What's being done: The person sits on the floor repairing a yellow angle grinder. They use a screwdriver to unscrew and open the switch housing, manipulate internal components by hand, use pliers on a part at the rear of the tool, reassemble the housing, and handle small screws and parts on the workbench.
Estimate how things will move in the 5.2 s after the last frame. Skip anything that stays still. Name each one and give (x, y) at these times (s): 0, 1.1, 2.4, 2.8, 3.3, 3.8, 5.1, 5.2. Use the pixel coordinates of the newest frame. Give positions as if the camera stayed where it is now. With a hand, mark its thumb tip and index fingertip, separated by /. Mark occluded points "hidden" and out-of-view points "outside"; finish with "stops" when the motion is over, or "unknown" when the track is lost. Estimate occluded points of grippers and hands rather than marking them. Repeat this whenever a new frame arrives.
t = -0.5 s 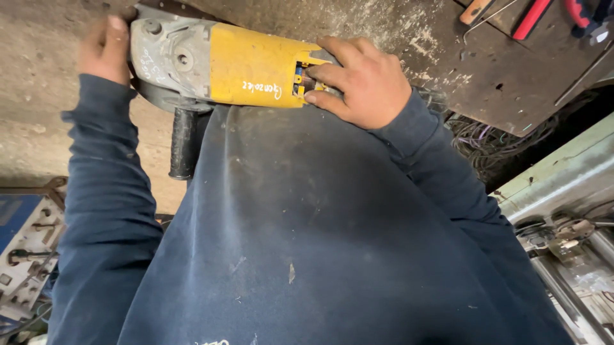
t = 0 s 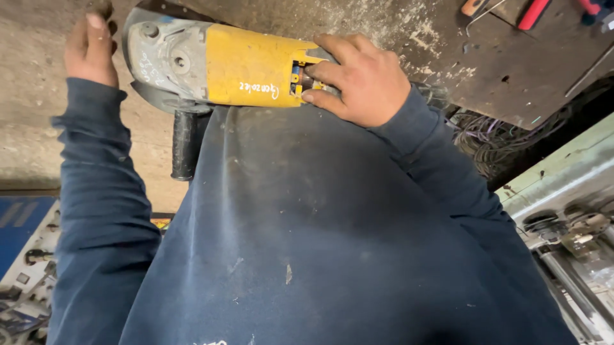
yellow angle grinder: (252, 67) (251, 66) (253, 66) (258, 64) (260, 60) (260, 67) outside outside
left hand: (97, 23)/(112, 16) (91, 20)/(102, 37) (125, 61)/(141, 52) (123, 63)/(138, 49) (126, 64)/(134, 49) (116, 73)/(135, 54) outside outside
right hand: (309, 97)/(313, 72) (308, 96)/(310, 71) (308, 106)/(309, 71) (343, 99)/(358, 49) (367, 123)/(394, 70) (389, 135)/(417, 84) (372, 77)/(417, 26) (370, 75)/(414, 23)

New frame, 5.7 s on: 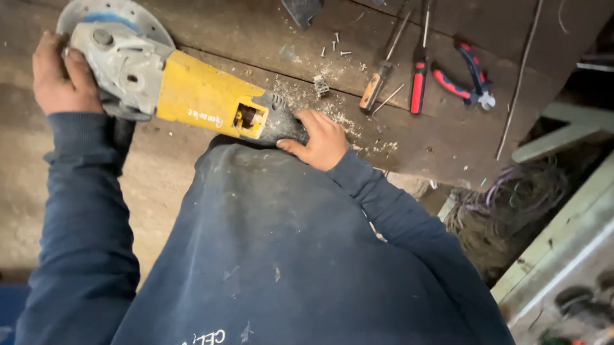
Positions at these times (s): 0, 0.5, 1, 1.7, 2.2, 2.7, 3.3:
yellow angle grinder: (201, 96) (211, 102) (211, 124) stops
small metal brush holder: (321, 86) (326, 84) (285, 137) (289, 218) (301, 246) (321, 273) (366, 278)
left hand: (72, 59)/(63, 40) (97, 4)/outside (241, 77)/(259, 59) (341, 102)/(344, 98) (380, 125)/(385, 124) (383, 120)/(389, 119) (383, 244)/(381, 247)
right hand: (280, 144)/(296, 114) (320, 87)/(337, 91) (285, 151)/(286, 148) (291, 235)/(299, 231) (303, 264)/(309, 259) (325, 289)/(330, 283) (370, 298)/(377, 293)

